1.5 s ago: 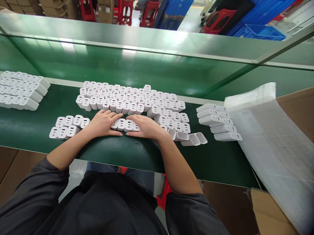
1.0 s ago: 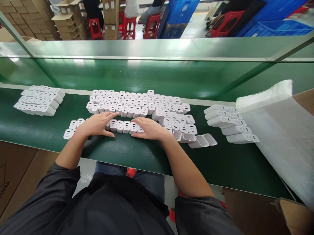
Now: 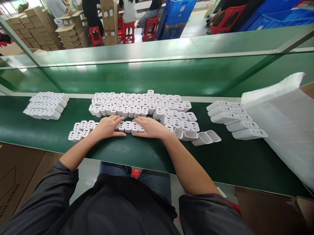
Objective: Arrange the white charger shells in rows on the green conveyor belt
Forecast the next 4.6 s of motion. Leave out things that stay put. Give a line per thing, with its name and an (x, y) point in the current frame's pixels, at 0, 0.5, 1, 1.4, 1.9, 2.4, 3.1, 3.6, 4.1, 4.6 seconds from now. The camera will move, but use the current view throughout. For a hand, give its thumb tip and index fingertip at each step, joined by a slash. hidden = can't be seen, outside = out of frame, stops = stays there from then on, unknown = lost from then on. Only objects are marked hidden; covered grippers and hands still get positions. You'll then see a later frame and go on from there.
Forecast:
first row of white charger shells: (126, 126) (127, 128) (115, 139) (115, 143) (55, 131) (47, 126) (41, 127) (36, 123) (27, 123) (27, 123)
left hand: (125, 134)/(124, 119) (127, 133)/(125, 123) (117, 146)/(114, 133) (119, 149)/(116, 135) (62, 137)/(59, 124) (53, 130)/(51, 121) (44, 128)/(27, 123) (37, 122)/(21, 119) (21, 123)/(13, 123) (88, 138)/(74, 128)
right hand: (133, 134)/(132, 124) (132, 135)/(131, 126) (121, 147)/(120, 137) (121, 148)/(119, 139) (66, 137)/(64, 127) (56, 131)/(54, 124) (53, 130)/(54, 121) (47, 127)/(41, 118) (72, 123)/(71, 117) (90, 138)/(85, 126)

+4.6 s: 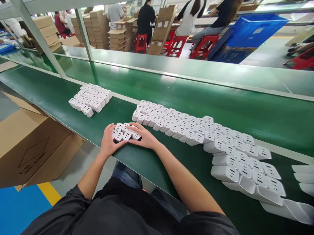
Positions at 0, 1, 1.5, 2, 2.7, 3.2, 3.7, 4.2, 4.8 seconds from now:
pair of white charger shells: (116, 136) (99, 117) (94, 113) (92, 111) (97, 113) stops
pair of white charger shells: (122, 127) (122, 127) (122, 127) (122, 127) (122, 127) (121, 127) (111, 111) (106, 107) (104, 109)
left hand: (126, 141)/(117, 126) (106, 120)/(102, 115) (100, 115)/(92, 104) (99, 113)/(87, 103) (122, 135)/(122, 120) (124, 132)/(126, 122) (110, 113)/(114, 106) (105, 111)/(108, 104) (105, 111)/(107, 106)

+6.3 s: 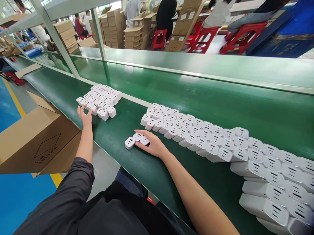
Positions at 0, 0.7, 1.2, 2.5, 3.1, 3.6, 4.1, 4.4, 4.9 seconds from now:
pair of white charger shells: (133, 140) (133, 140) (133, 140) (128, 136) (113, 124) (107, 117) (106, 116) (107, 115) (108, 113)
left hand: (91, 110)/(86, 105) (106, 113)/(98, 101) (104, 113)/(95, 101) (131, 146)/(131, 126) (117, 127)/(119, 122) (111, 121)/(105, 110) (106, 117)/(98, 113) (108, 118)/(102, 116) (117, 112)/(119, 110)

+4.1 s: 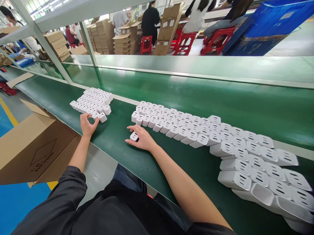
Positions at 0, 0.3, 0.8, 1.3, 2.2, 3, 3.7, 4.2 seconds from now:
white charger shell: (134, 136) (134, 136) (134, 136) (128, 133) (109, 105) (106, 104) stops
left hand: (99, 118)/(92, 114) (101, 119)/(96, 117) (109, 113)/(111, 111) (96, 108)/(98, 106) (93, 108)/(96, 107) (93, 108)/(95, 107) (145, 123)/(148, 111) (141, 122)/(146, 117)
right hand: (126, 140)/(127, 129) (127, 140)/(127, 129) (130, 140)/(130, 131) (127, 138)/(124, 128) (110, 107)/(109, 101) (115, 129)/(112, 120) (152, 133)/(149, 122) (152, 135)/(150, 125)

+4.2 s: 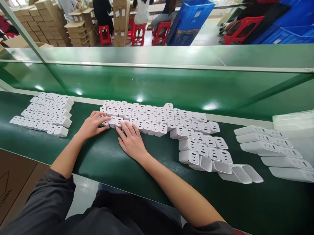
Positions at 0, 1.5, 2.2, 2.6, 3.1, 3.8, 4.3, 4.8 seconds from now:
row of five white charger shells: (116, 122) (131, 148) stops
left hand: (108, 126)/(111, 119) (119, 157)/(128, 136) (121, 157)/(131, 139) (121, 157)/(131, 139) (120, 156)/(130, 138) (120, 155)/(129, 138) (125, 159)/(133, 140) (127, 155)/(134, 142)
right hand: (120, 137)/(116, 128) (138, 158)/(136, 143) (136, 158)/(135, 140) (141, 159)/(141, 135) (150, 157)/(142, 142) (149, 163)/(140, 144) (139, 162)/(138, 137) (137, 159)/(136, 138)

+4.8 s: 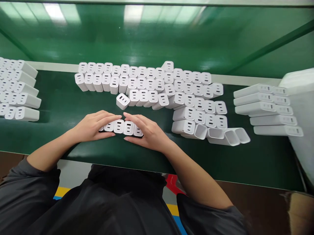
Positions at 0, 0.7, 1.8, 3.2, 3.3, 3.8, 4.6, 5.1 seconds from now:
row of five white charger shells: (119, 127) (119, 127) (120, 127) (126, 133) (126, 132) (126, 132) (134, 133) (134, 133)
left hand: (114, 134)/(121, 118) (100, 134)/(106, 108) (100, 132)/(102, 120) (108, 138)/(110, 128) (108, 139)/(110, 128) (107, 138)/(113, 125) (117, 143)/(124, 125) (116, 142)/(123, 125)
right hand: (126, 136)/(124, 113) (124, 136)/(125, 120) (125, 135)/(127, 123) (132, 138)/(128, 126) (132, 138)/(128, 126) (132, 141)/(126, 125) (139, 139)/(129, 125) (138, 139)/(130, 126)

